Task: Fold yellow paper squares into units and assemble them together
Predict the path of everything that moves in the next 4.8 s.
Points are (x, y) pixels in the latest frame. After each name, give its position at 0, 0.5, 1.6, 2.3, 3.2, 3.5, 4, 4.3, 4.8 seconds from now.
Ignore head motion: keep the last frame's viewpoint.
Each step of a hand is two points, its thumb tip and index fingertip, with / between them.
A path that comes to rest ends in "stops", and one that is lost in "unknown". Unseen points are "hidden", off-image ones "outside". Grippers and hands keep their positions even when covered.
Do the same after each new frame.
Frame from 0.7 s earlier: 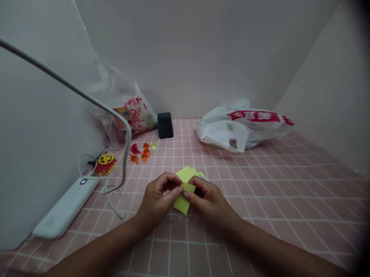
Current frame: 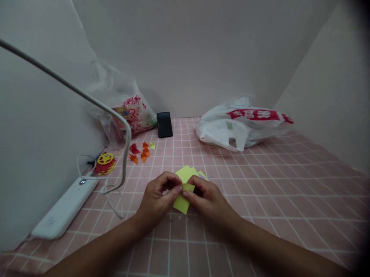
folded yellow paper: (183, 199) (181, 194) (183, 196) (183, 196) (185, 198) (183, 200) (183, 198) (180, 191) (183, 193)
left hand: (181, 187)/(180, 185) (180, 180)/(177, 183) (181, 183)/(180, 189) (182, 183)/(179, 189) (185, 187)/(182, 192) (184, 188)/(180, 194) (184, 187)/(182, 193) (178, 181)/(176, 187) (182, 184)/(178, 189)
right hand: (183, 192)/(185, 195) (187, 182)/(186, 192) (188, 183)/(193, 196) (190, 179)/(191, 192) (192, 184)/(197, 195) (188, 186)/(191, 195) (188, 183)/(193, 196) (181, 189)/(187, 198) (185, 184)/(190, 191)

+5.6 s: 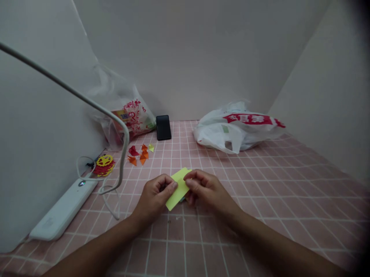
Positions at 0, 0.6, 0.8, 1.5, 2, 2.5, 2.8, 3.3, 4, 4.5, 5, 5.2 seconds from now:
right hand: (185, 180)/(186, 183) (186, 185)/(185, 183) (185, 186)/(185, 183) (187, 191)/(187, 189) (188, 191)/(187, 194) (189, 192)/(188, 194) (189, 191)/(187, 195) (185, 182)/(185, 187) (183, 184)/(188, 192) (183, 184)/(188, 190) (185, 183)/(189, 192) (185, 182)/(190, 193)

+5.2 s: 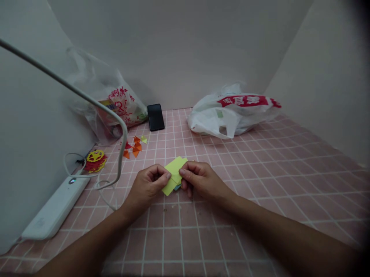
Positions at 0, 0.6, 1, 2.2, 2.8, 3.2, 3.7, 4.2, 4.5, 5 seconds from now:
folded yellow paper: (172, 183) (172, 190) (170, 187) (175, 175) (174, 184) (174, 184) (175, 189) (176, 187) (174, 184) (172, 181)
left hand: (173, 174)/(168, 180) (177, 180)/(171, 184) (174, 176)/(167, 181) (171, 176)/(168, 181) (173, 178)/(171, 185) (172, 177)/(171, 183) (173, 181)/(171, 188) (171, 177)/(173, 186) (170, 174)/(170, 186) (169, 171)/(167, 183)
right hand: (178, 171)/(184, 182) (172, 180)/(181, 187) (176, 175)/(185, 184) (180, 164)/(178, 179) (177, 178)/(177, 177) (179, 179)/(176, 178) (180, 183)/(175, 183) (181, 183)/(177, 183) (180, 182)/(176, 177) (180, 173)/(180, 177)

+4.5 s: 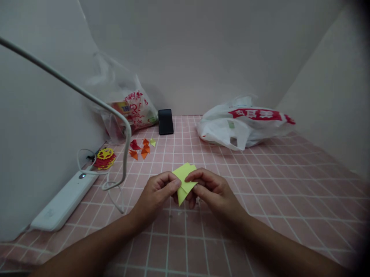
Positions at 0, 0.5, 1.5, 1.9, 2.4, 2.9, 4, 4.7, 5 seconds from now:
folded yellow paper: (185, 191) (182, 187) (186, 191) (183, 187) (187, 183) (184, 184) (186, 181) (184, 189) (183, 190)
left hand: (181, 180)/(180, 192) (180, 176)/(177, 189) (186, 182)/(183, 192) (185, 177)/(180, 188) (186, 181)/(182, 184) (186, 185)/(185, 187) (183, 182)/(180, 179) (184, 183)/(181, 180) (180, 184)/(179, 182)
right hand: (191, 189)/(187, 183) (192, 180)/(191, 184) (189, 179)/(195, 193) (195, 170)/(193, 185) (187, 184)/(191, 191) (188, 187)/(192, 196) (186, 185)/(191, 188) (188, 183)/(190, 182) (191, 184)/(191, 181)

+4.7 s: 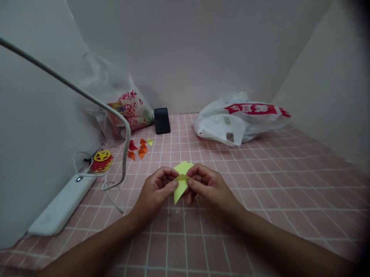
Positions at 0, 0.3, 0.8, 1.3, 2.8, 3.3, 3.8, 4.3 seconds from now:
left hand: (180, 181)/(178, 178) (176, 182)/(176, 181) (177, 180)/(177, 182) (177, 178)/(174, 175) (183, 183)/(179, 178) (183, 185)/(184, 183) (183, 186)/(182, 183) (183, 185)/(182, 187)
right hand: (184, 181)/(187, 180) (188, 182)/(187, 179) (188, 184)/(186, 183) (187, 179)/(184, 177) (181, 184)/(189, 194) (184, 179)/(193, 193) stops

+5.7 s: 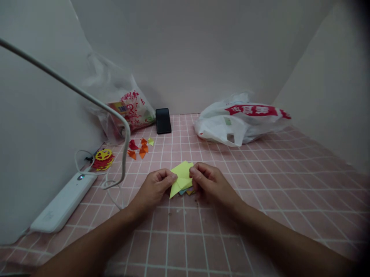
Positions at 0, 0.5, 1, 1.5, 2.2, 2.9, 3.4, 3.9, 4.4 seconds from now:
folded yellow paper: (180, 185) (181, 190) (184, 185) (180, 178) (181, 181) stops
left hand: (180, 174)/(175, 183) (183, 180)/(177, 189) (182, 179)/(178, 187) (178, 173)/(175, 185) (183, 177)/(183, 191) (182, 176)/(183, 189) (183, 177)/(182, 187) (181, 176)/(183, 188) (180, 176)/(177, 187)
right hand: (187, 170)/(193, 182) (182, 183)/(192, 195) (179, 184)/(184, 193) (182, 179)/(185, 191) (180, 185)/(184, 192) (179, 189)/(182, 192) (178, 191)/(185, 192) (179, 191)/(185, 192) (181, 192)/(182, 191)

